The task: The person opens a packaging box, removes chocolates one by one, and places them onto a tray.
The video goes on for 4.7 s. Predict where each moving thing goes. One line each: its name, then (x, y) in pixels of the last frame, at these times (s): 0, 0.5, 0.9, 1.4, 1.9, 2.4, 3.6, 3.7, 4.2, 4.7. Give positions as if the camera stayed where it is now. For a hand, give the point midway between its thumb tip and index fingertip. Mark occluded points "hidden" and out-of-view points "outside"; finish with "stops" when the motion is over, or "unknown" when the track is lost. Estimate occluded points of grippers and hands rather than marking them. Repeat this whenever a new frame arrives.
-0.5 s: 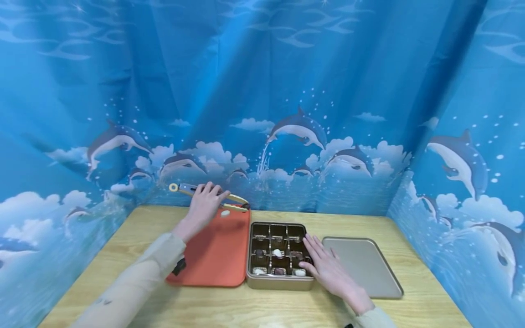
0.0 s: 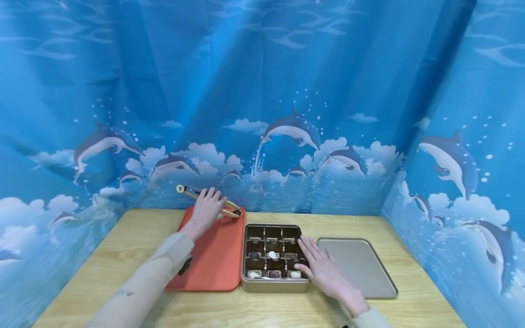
metal tongs with cream tips: (209, 200) (208, 201) (197, 206) (211, 215) (237, 220) (250, 221) (232, 217) (227, 220) (199, 220) (151, 219)
dark heart-shaped chocolate: (255, 256) (255, 256) (255, 256) (255, 256) (255, 256) hidden (258, 249) (259, 247) (246, 232) (201, 222)
left hand: (223, 207) (224, 207) (216, 208) (228, 220) (246, 227) (252, 233) (244, 229) (241, 231) (217, 225) (172, 219)

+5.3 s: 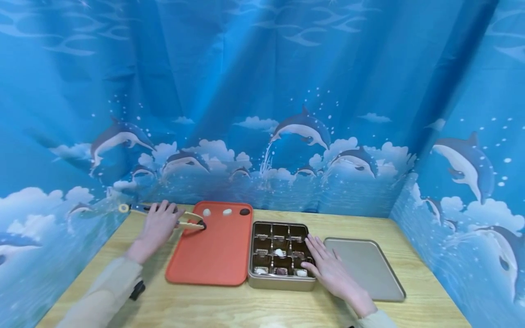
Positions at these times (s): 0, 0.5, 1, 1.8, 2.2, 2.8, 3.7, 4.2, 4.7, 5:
metal tongs with cream tips: (164, 214) (166, 218) (196, 221) (258, 212) (274, 219) (275, 222) (228, 215) (191, 206) (190, 211) (191, 210)
white heart-shaped chocolate: (280, 252) (280, 252) (280, 252) (280, 252) hidden hidden (267, 231) (231, 218) (222, 226) (223, 225)
left hand: (179, 219) (185, 217) (217, 221) (269, 219) (279, 229) (279, 234) (243, 220) (209, 211) (204, 216) (205, 215)

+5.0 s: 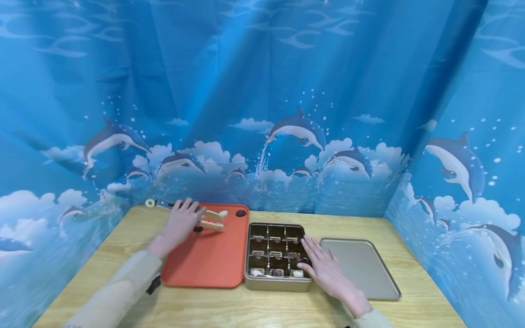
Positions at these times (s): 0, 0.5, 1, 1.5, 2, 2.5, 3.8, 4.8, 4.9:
metal tongs with cream tips: (186, 212) (192, 215) (232, 212) (265, 216) (285, 222) (285, 226) (210, 205) (205, 211) (202, 213)
square brown chocolate: (294, 255) (294, 255) (294, 255) (294, 255) hidden hidden (244, 216) (239, 227) (239, 227)
left hand: (201, 216) (212, 216) (250, 216) (279, 223) (291, 233) (291, 239) (225, 208) (219, 214) (217, 215)

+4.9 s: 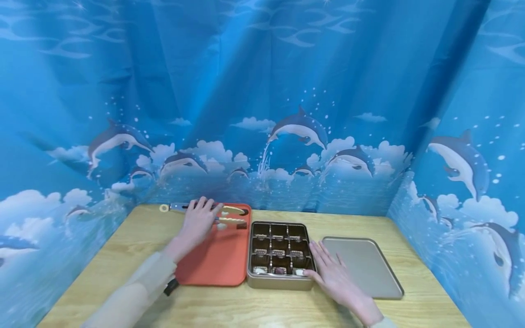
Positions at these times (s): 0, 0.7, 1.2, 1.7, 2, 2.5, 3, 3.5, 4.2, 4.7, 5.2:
metal tongs with cream tips: (204, 212) (216, 223) (242, 230) (249, 234) (251, 234) (246, 236) (226, 231) (172, 223) (155, 232) (158, 229) (197, 225)
oval white chocolate: (259, 271) (259, 271) (259, 271) (261, 270) (262, 270) (263, 269) (261, 255) (219, 233) (194, 245) stops
left hand: (220, 214) (233, 232) (250, 241) (257, 244) (257, 247) (254, 247) (239, 241) (192, 227) (172, 237) (180, 230) (218, 229)

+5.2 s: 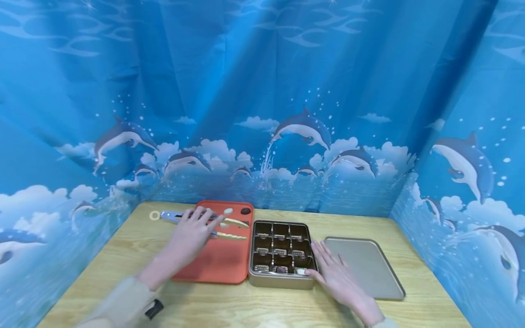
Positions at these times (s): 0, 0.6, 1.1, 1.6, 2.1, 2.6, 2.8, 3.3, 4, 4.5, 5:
metal tongs with cream tips: (200, 223) (251, 227) (270, 233) (274, 234) (276, 236) (276, 230) (282, 233) (280, 230) (273, 232) (242, 230) (192, 218)
brown teardrop-shaped chocolate: (282, 270) (282, 270) hidden hidden hidden hidden hidden hidden (285, 267) (279, 254) (238, 225)
left hand: (221, 227) (265, 235) (278, 246) (280, 248) (281, 250) (281, 244) (285, 250) (284, 245) (280, 244) (255, 238) (212, 221)

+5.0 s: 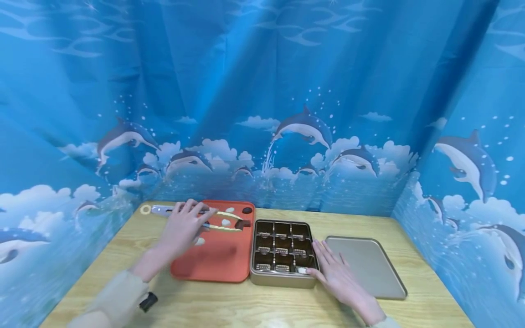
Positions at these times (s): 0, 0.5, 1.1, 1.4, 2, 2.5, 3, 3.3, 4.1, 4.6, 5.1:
metal tongs with cream tips: (194, 217) (184, 224) (184, 222) (204, 221) (267, 227) (291, 232) (300, 235) (293, 238) (258, 229) (206, 216) (207, 227)
brown teardrop-shaped chocolate: (240, 224) (220, 239) (221, 241) (221, 241) (221, 241) (221, 241) (221, 241) (221, 241) (221, 241) (221, 241) hidden
square white chocolate: (302, 271) (302, 271) (302, 271) (302, 271) (302, 271) (304, 270) (306, 270) (307, 269) (298, 247) (251, 223) (242, 241)
left hand: (214, 220) (199, 229) (206, 225) (224, 223) (282, 235) (299, 244) (307, 251) (303, 249) (272, 234) (226, 219) (221, 232)

